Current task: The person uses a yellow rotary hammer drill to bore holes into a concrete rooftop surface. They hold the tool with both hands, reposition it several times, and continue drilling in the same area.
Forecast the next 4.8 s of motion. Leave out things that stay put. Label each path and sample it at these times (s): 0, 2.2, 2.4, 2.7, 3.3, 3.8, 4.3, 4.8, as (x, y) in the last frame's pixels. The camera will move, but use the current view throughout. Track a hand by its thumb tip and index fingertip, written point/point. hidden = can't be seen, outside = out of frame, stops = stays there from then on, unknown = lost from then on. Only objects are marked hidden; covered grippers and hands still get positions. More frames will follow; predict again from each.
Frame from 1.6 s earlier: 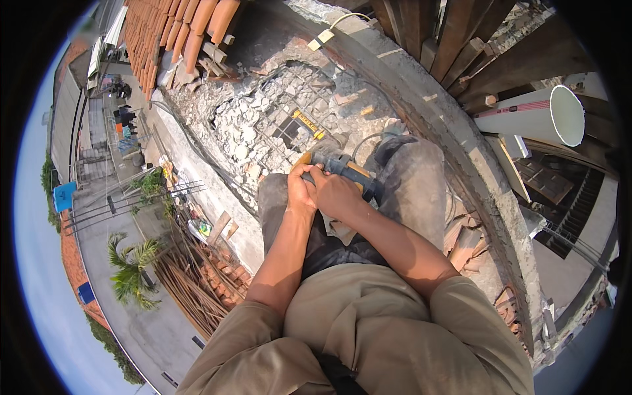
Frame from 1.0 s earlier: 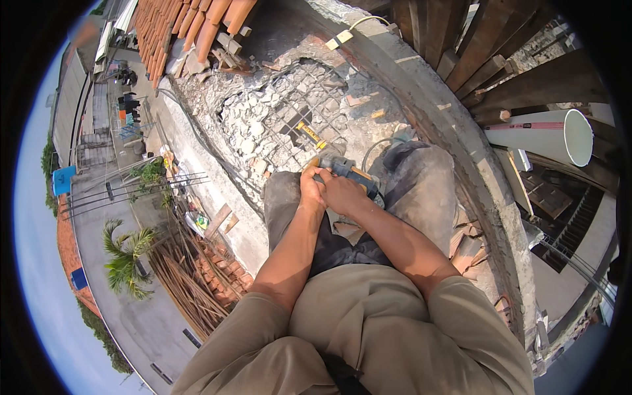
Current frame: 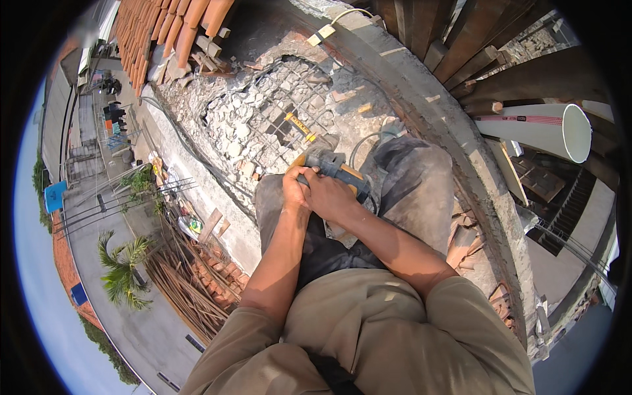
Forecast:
yellow and black rotary hammer drill: (331, 166) (328, 169) (329, 163) (329, 154) (349, 137) (352, 127) (350, 121) (353, 138)
left hand: (304, 165)/(314, 166) (302, 165)/(310, 165) (306, 157)/(316, 161) (315, 150)/(319, 148) (369, 114)/(379, 120) (378, 106)/(378, 111) (377, 98)/(379, 105) (380, 163)/(366, 152)
right hand: (304, 189)/(309, 174) (301, 190)/(305, 173) (306, 179)/(309, 163) (312, 166)/(318, 156) (367, 140)/(377, 131) (361, 121)/(374, 112) (362, 115)/(374, 105) (363, 130)/(364, 131)

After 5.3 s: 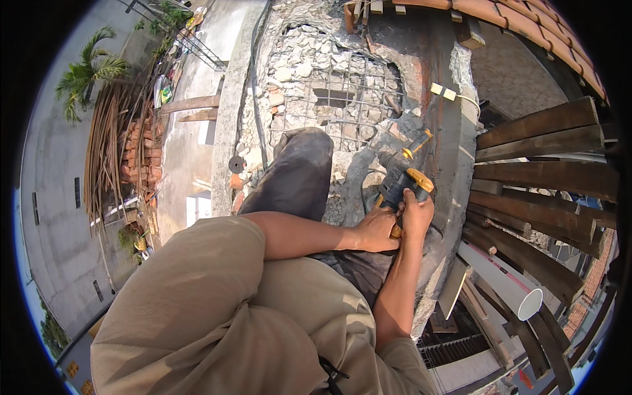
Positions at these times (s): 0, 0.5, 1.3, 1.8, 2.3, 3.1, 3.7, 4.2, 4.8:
yellow and black rotary hammer drill: (399, 184) (395, 157) (388, 137) (401, 144) (411, 163) (412, 169) (411, 169) stops
left hand: (397, 241)/(394, 225) (415, 204)/(403, 196) (416, 172)/(405, 173) (426, 186)/(410, 187) (422, 215)/(411, 209) (421, 221)/(409, 213) (423, 221)/(411, 213) (423, 217)/(411, 211) (421, 215)/(408, 209)
right hand: (407, 190)/(409, 196) (405, 153)/(405, 165) (397, 129)/(397, 137) (411, 138)/(414, 143) (427, 164)/(427, 167) (426, 171)/(426, 175) stops

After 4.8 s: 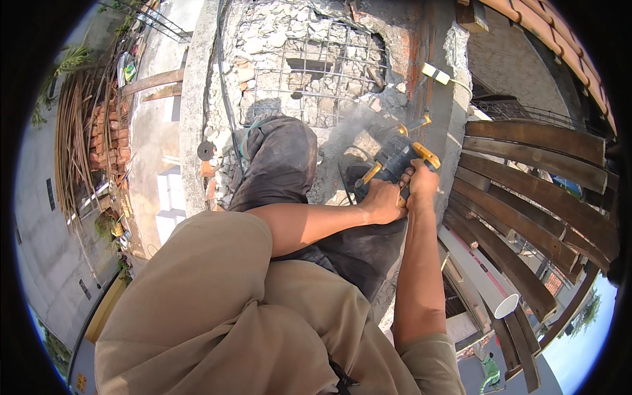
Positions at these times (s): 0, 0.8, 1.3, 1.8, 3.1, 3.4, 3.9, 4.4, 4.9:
yellow and black rotary hammer drill: (395, 157) (382, 157) (388, 150) (361, 118) (380, 148) (378, 160) (384, 143) (394, 134) (397, 135)
left hand: (407, 210)/(393, 201) (381, 204)/(373, 197) (394, 204)/(385, 194) (373, 163)/(371, 160) (384, 196)/(378, 193) (393, 212)/(381, 214) (409, 191)/(397, 191) (410, 182)/(401, 183) (418, 182)/(408, 186)
right hand: (413, 163)/(411, 168) (395, 163)/(396, 168) (393, 158)/(393, 157) (355, 125)/(364, 122) (386, 156)/(388, 158) (390, 166)/(389, 171) (395, 144)/(394, 152) (408, 135)/(408, 140) (408, 132)/(410, 138)

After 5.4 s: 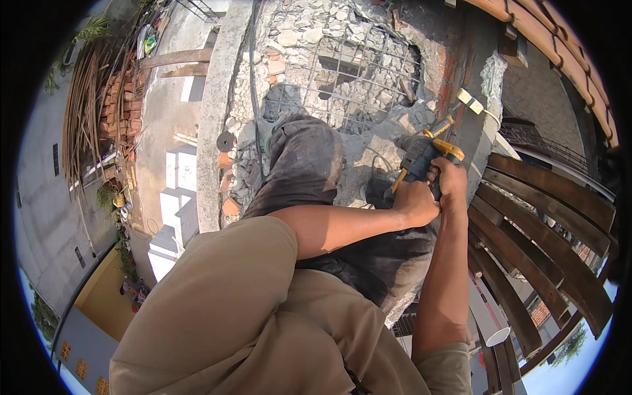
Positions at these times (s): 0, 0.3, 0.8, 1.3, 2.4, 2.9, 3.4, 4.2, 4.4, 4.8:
yellow and black rotary hammer drill: (421, 158) (398, 167) (412, 168) (409, 162) (393, 156) (366, 175) (365, 174) (372, 181) (384, 181) (408, 180)
left hand: (437, 211)/(426, 210) (400, 214)/(392, 210) (418, 225)/(406, 224) (419, 220)/(407, 215) (383, 176)/(381, 178) (350, 181)/(352, 183) (359, 178)/(357, 182) (371, 158)/(368, 161) (390, 158)/(386, 161) (410, 154)/(402, 158)
right hand: (437, 162)/(438, 167) (408, 178)/(409, 181) (426, 180)/(429, 181) (413, 178)/(416, 173) (382, 154)/(381, 148) (353, 196)/(347, 193) (333, 214)/(358, 185) (351, 205)/(351, 201) (367, 205)/(367, 198) (382, 198)/(386, 193)

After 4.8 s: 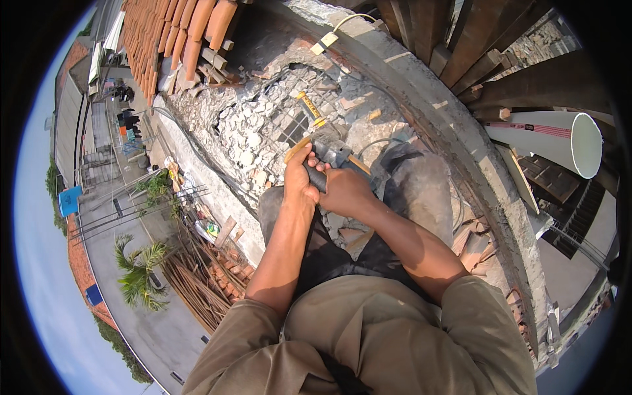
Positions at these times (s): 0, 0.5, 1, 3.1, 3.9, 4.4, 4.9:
yellow and black rotary hammer drill: (328, 155) (325, 153) (320, 153) (315, 141) (326, 141) (327, 125) (331, 128)
left hand: (310, 142)/(310, 151) (304, 149)/(305, 155) (299, 152)/(300, 156) (301, 133)/(298, 138) (306, 126)/(307, 130) (310, 112)/(312, 116) (320, 109)/(323, 113)
right hand: (307, 193)/(329, 180) (303, 187)/(321, 177) (297, 183)/(312, 167) (304, 174)/(316, 152) (300, 167)/(315, 148) (303, 151)/(318, 132) (311, 149)/(325, 134)

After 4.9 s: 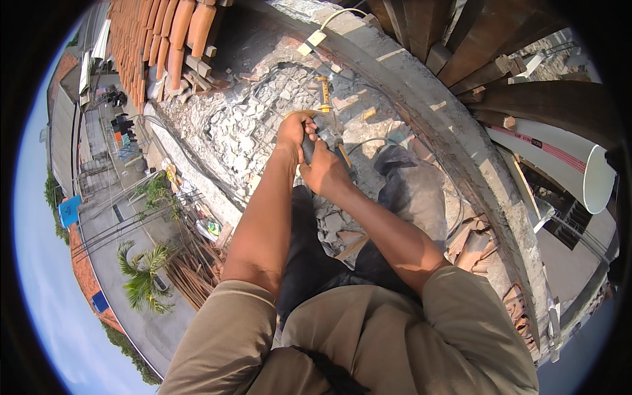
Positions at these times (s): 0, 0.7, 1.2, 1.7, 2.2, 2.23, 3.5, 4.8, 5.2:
yellow and black rotary hammer drill: (322, 138) (324, 165) (316, 171) (317, 161) (314, 165) (315, 163) (325, 158) (322, 168) (324, 156)
left hand: (310, 118)/(312, 122) (301, 153)/(301, 151) (289, 165)/(290, 170) (296, 157)/(297, 161) (295, 162)/(292, 163) (295, 161)/(292, 161) (308, 145)/(309, 146) (298, 161)/(300, 162) (308, 147)/(307, 148)
right hand: (301, 163)/(316, 145) (302, 198)/(316, 176) (301, 206)/(306, 188) (301, 194)/(312, 176) (305, 195)/(313, 179) (305, 195)/(312, 178) (302, 185)/(319, 169) (307, 197)/(317, 180) (309, 182)/(324, 165)

